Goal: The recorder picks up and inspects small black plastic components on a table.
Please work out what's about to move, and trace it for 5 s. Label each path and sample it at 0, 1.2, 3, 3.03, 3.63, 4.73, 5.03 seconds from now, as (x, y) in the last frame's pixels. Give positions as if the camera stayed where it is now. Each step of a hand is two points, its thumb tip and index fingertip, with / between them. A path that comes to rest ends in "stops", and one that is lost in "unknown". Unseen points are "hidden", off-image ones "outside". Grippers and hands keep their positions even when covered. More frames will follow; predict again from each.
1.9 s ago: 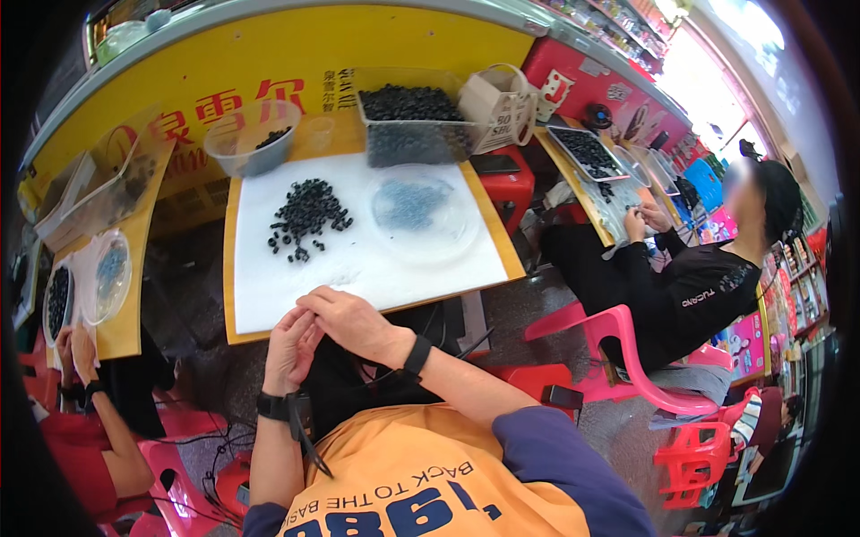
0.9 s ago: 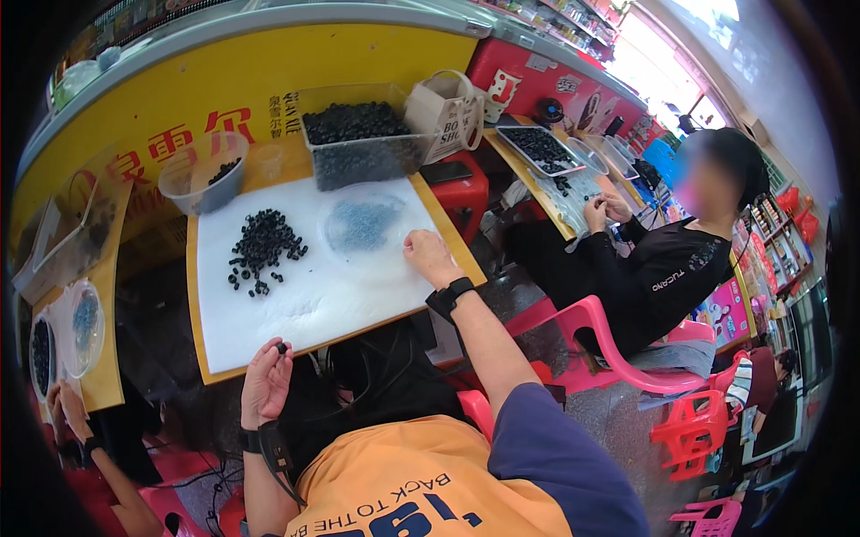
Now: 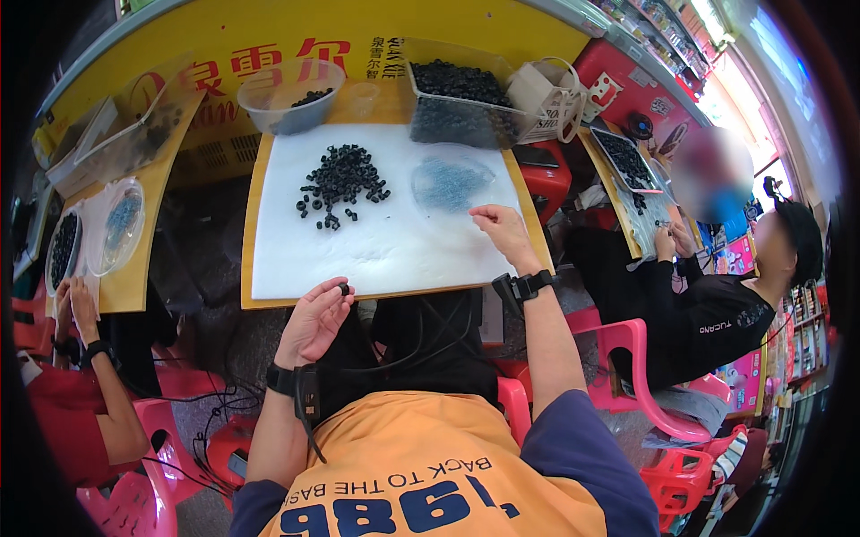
right hand: (474, 216)/(472, 212) (446, 226)/(448, 222) (366, 227)/(369, 221) (366, 230)/(367, 225) (354, 278)/(348, 271) (352, 285)/(353, 278) (352, 291)/(355, 284)

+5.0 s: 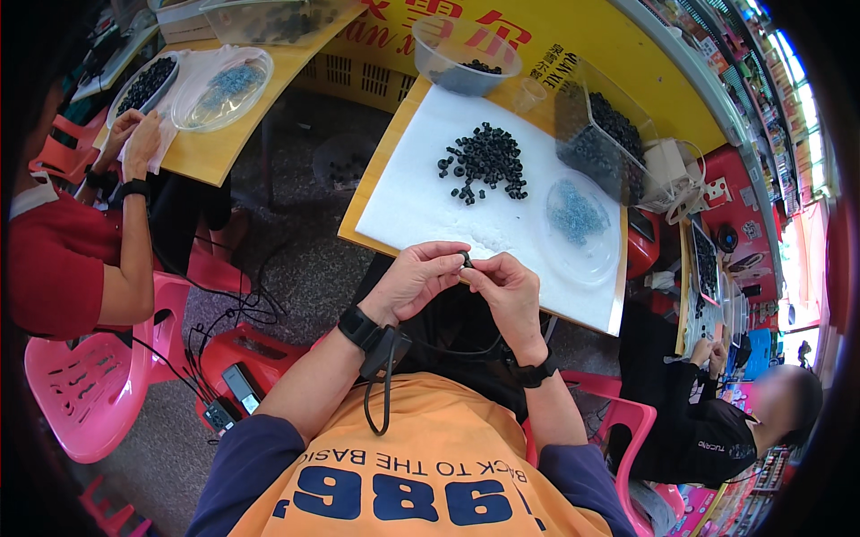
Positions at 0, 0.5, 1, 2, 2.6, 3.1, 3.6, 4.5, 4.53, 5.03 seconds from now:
black round plastic cap: (466, 259) (468, 274) (469, 272) (450, 242) hidden hidden hidden hidden hidden (459, 266)
left hand: (455, 255)/(465, 246) (458, 266)/(468, 266) (461, 265)/(473, 269) (447, 248)/(454, 245) (447, 269)/(445, 266) (437, 281)/(438, 267) (435, 281)/(436, 256) (451, 290)/(450, 288) (452, 289)/(451, 286) (450, 276)/(450, 260)
right hand: (465, 272)/(469, 266) (462, 289)/(461, 259) (462, 285)/(461, 259) (451, 255)/(462, 200) (424, 241)/(419, 209) (393, 277)/(369, 245) (396, 274)/(371, 240) (416, 253)/(395, 229) (419, 247)/(399, 225) (462, 270)/(461, 256)

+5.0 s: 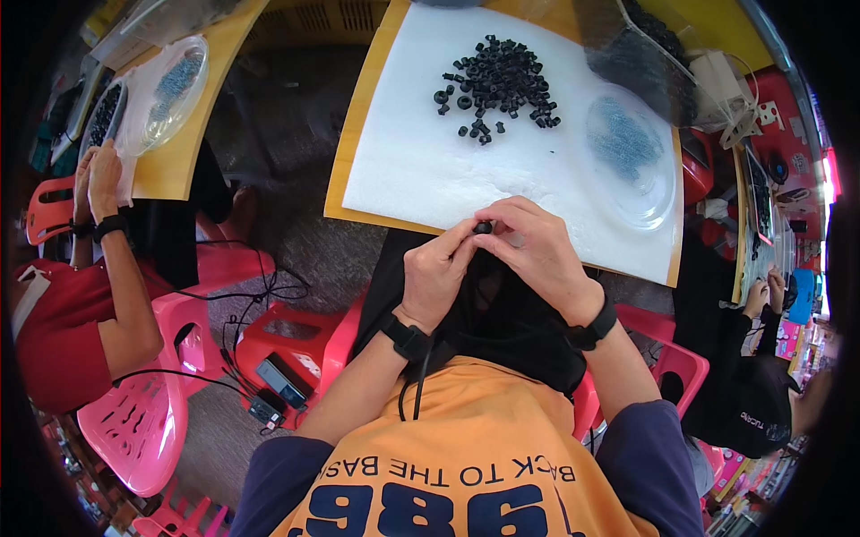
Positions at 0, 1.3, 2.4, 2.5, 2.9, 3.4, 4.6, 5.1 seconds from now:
left hand: (474, 238)/(472, 218) (477, 223)/(486, 220) (465, 206)/(477, 216) (464, 208)/(475, 218) (465, 214)/(478, 224) (465, 211)/(475, 228) (463, 231)/(471, 233) (453, 225)/(470, 234)
right hand: (487, 234)/(484, 215) (494, 220)/(483, 211) (489, 232)/(494, 224) (488, 230)/(492, 222) (486, 235)/(489, 227) (485, 237)/(488, 229) (481, 253)/(479, 233) (498, 232)/(489, 229)

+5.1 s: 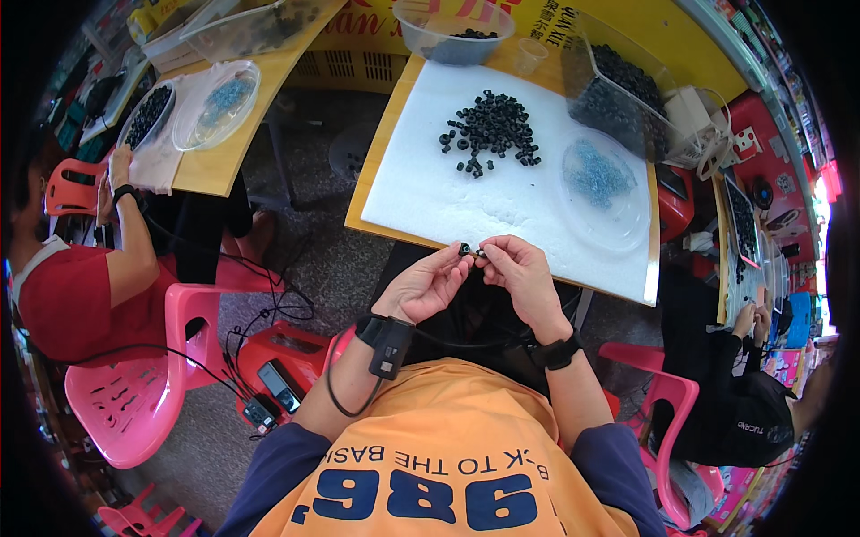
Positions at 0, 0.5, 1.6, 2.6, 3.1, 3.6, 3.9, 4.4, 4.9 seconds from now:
black round plastic cap: (465, 250) (469, 250) (485, 259) (486, 230) (483, 230) (481, 231) (479, 231) (468, 221) (478, 229)
left hand: (450, 242)/(463, 250) (454, 244)/(462, 250) (474, 251)/(480, 258) (483, 238)/(479, 230) (476, 248)/(473, 250) (474, 250)/(474, 246) (479, 238)/(477, 228) (474, 224)/(470, 215) (467, 224)/(476, 232)
right hand: (486, 246)/(479, 245) (480, 251)/(477, 245) (481, 269)/(473, 245) (467, 183)/(455, 162) (425, 203)/(403, 188) (424, 209)/(400, 189) (483, 177)/(468, 157) (478, 226)/(479, 218) (485, 239)/(488, 230)

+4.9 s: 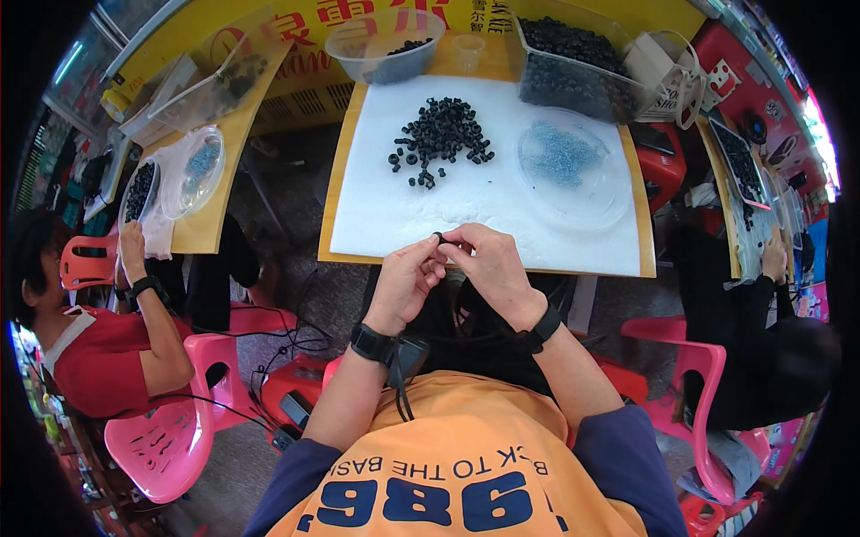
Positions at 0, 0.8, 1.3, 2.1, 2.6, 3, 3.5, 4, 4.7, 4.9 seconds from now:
black round plastic cap: (439, 239) (423, 241) (421, 241) (419, 232) (422, 235) (423, 236) (431, 241) (439, 259) stops
small black plastic plug: hidden (458, 214) (467, 207) (480, 196) stops
small black plastic plug: (442, 172) (442, 172) (447, 171) (413, 240) hidden hidden hidden hidden hidden hidden
left hand: (428, 236)/(439, 242) (411, 239)/(430, 243) (409, 237)/(429, 240) (404, 232)/(416, 236) (409, 233)/(420, 240) (412, 234)/(423, 248) (418, 237)/(429, 250) (429, 252)/(438, 261) (431, 244)/(436, 259) (433, 246)/(435, 262)
right hand: (446, 247)/(448, 237) (463, 218)/(465, 208) (452, 178)/(447, 165) (424, 243)/(426, 235) (429, 245)/(432, 235) (431, 246)/(436, 236) (438, 248)/(442, 239) (437, 275)/(424, 250) (442, 267)/(429, 239) (439, 268)/(426, 237)

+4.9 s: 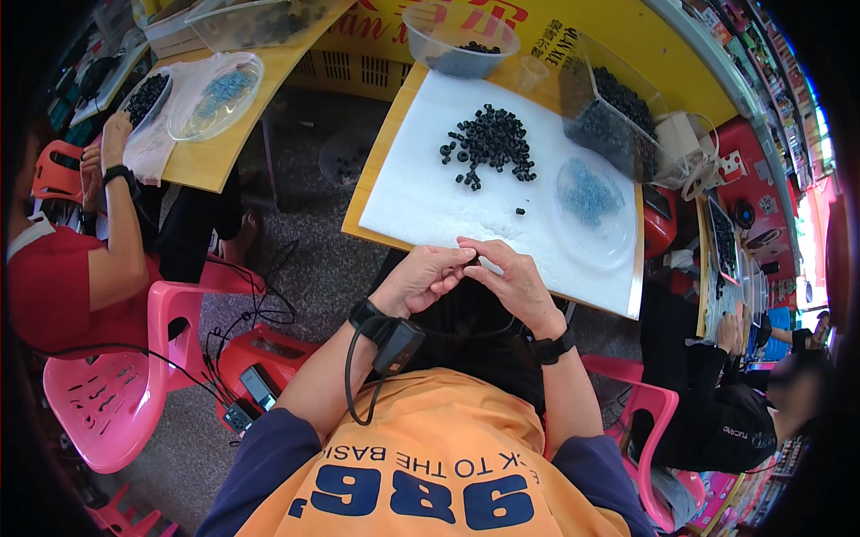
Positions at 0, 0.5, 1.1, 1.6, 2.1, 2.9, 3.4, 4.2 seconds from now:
black round plastic cap: (474, 258) (457, 234) hidden hidden (458, 245) (560, 172) hidden hidden
left hand: (466, 247)/(464, 262) (460, 236)/(462, 242) (457, 257)/(450, 253) (454, 267)/(455, 263) (458, 255)/(455, 246) (459, 240)/(479, 253) (414, 212)/(425, 212) (443, 223)/(452, 221)
right hand: (469, 269)/(465, 237) (462, 242)/(455, 222) (415, 215)/(398, 191) (405, 230)/(377, 203) (430, 194)/(408, 177) (554, 185)/(550, 170) (493, 159)/(490, 144) (457, 243)/(449, 205)

